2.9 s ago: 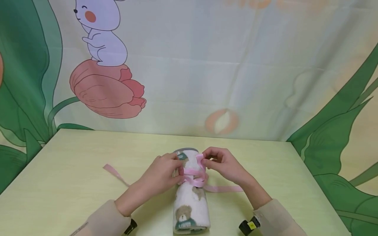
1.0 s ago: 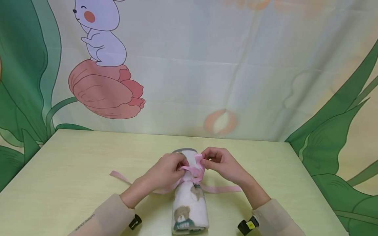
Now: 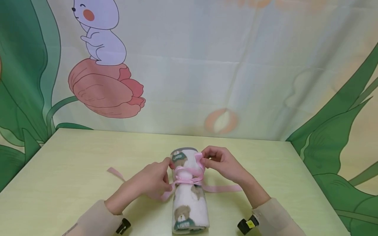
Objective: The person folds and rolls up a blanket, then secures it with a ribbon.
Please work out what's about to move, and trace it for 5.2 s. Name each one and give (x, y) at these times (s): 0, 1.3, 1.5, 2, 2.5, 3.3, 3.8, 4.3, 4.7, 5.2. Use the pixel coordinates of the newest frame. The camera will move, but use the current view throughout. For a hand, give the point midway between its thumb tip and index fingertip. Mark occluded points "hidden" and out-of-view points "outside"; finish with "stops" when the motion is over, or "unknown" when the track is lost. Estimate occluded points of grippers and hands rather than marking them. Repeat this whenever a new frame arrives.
left hand: (171, 173) (183, 169) (184, 168) (184, 163) (185, 167) (183, 164) (179, 155) (171, 163) (164, 161) (159, 166)
right hand: (195, 156) (194, 155) (194, 156) (194, 160) (196, 162) (197, 162) (198, 164) (201, 160) (205, 160) (209, 162)

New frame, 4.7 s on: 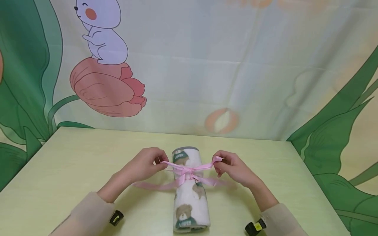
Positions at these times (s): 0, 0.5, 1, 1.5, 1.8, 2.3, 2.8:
left hand: (165, 160) (160, 165) (154, 166) (148, 167) stops
right hand: (206, 159) (210, 161) (214, 165) (216, 166) (221, 170) (222, 174) (218, 173)

